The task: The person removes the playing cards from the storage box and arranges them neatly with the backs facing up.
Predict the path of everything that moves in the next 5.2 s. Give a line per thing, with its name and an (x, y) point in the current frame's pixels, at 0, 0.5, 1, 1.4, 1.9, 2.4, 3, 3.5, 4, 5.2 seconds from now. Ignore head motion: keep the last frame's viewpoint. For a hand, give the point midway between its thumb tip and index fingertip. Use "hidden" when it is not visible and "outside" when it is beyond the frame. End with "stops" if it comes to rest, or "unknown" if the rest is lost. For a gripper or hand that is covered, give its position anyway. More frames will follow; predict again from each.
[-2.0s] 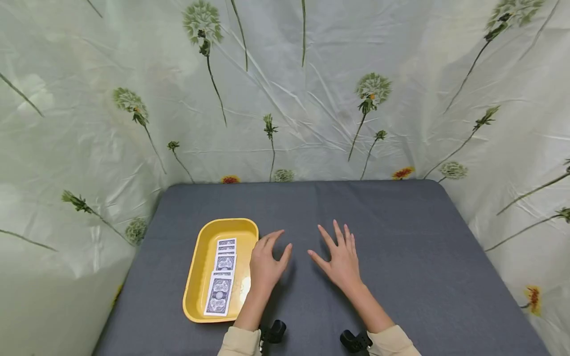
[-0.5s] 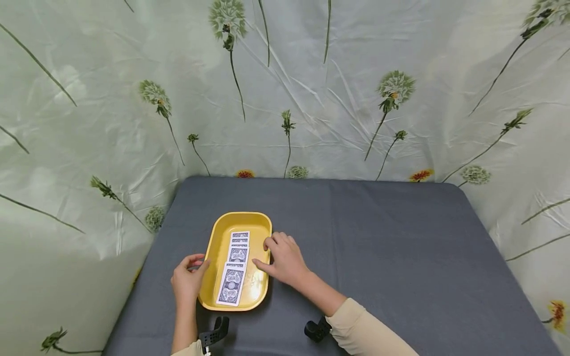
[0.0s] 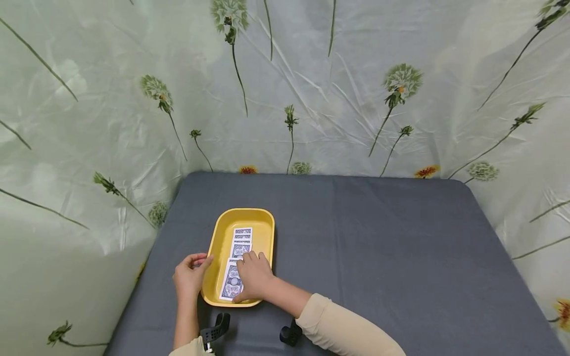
blue-backed playing card: (232, 283) (231, 282) (232, 284) (231, 282) (232, 278) (234, 255) (297, 230) (291, 238) stops
right hand: (233, 286) (233, 287) (234, 287) (229, 284) (229, 279) (236, 258) (295, 231) (290, 239) (278, 228) (231, 278)

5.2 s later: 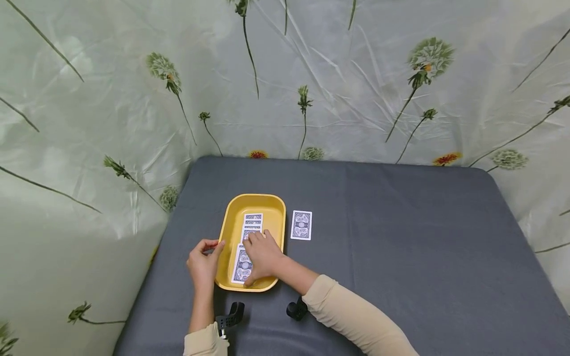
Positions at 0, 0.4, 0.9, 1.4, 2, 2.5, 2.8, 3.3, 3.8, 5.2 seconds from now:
blue-backed playing card: (243, 265) (243, 265) (238, 251) (287, 225) (334, 229) stops
right hand: (241, 266) (243, 268) (236, 253) (284, 227) (332, 230) (331, 229) (331, 228) (330, 224) (307, 217) (245, 265)

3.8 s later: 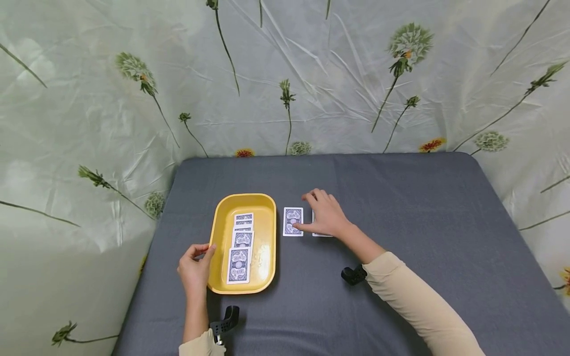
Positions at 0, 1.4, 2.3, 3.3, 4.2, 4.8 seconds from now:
blue-backed playing card: (239, 265) (233, 263) (232, 265) (323, 217) (351, 221) (352, 223)
right hand: (296, 213) (236, 266) (233, 268) (323, 218) (351, 223) (355, 224)

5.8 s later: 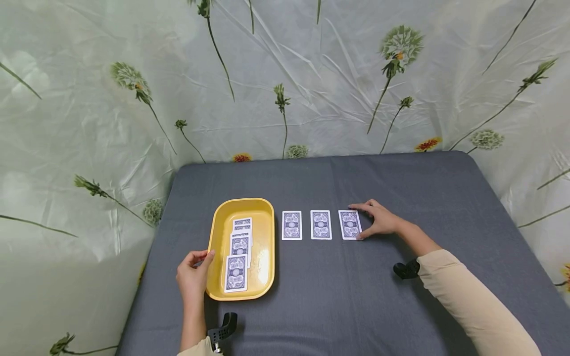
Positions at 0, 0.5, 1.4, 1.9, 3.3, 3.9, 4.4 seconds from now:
blue-backed playing card: (236, 273) (236, 273) (236, 273) (233, 275) (231, 270) (244, 239) (296, 227)
right hand: (352, 223) (330, 223) (237, 256) (231, 277) (231, 273) (243, 242) (293, 228)

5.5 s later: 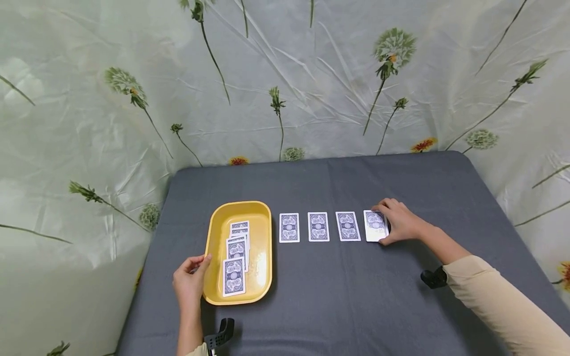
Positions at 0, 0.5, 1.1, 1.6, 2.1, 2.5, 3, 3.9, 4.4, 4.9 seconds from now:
right hand: (373, 226) (373, 228) (362, 219) (314, 225) (259, 237) (231, 259) (222, 271) (229, 279) (230, 282) (227, 283)

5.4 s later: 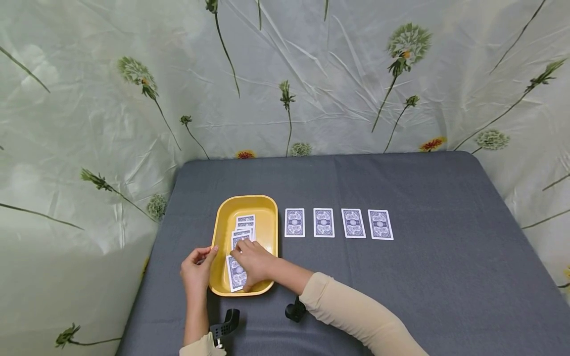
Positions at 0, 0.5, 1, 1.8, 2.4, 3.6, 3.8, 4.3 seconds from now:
blue-backed playing card: (238, 273) (244, 253) (282, 230) (377, 212) (414, 222) stops
right hand: (233, 275) (239, 258) (276, 230) (373, 214) (410, 223) (382, 213) (356, 212) (287, 219)

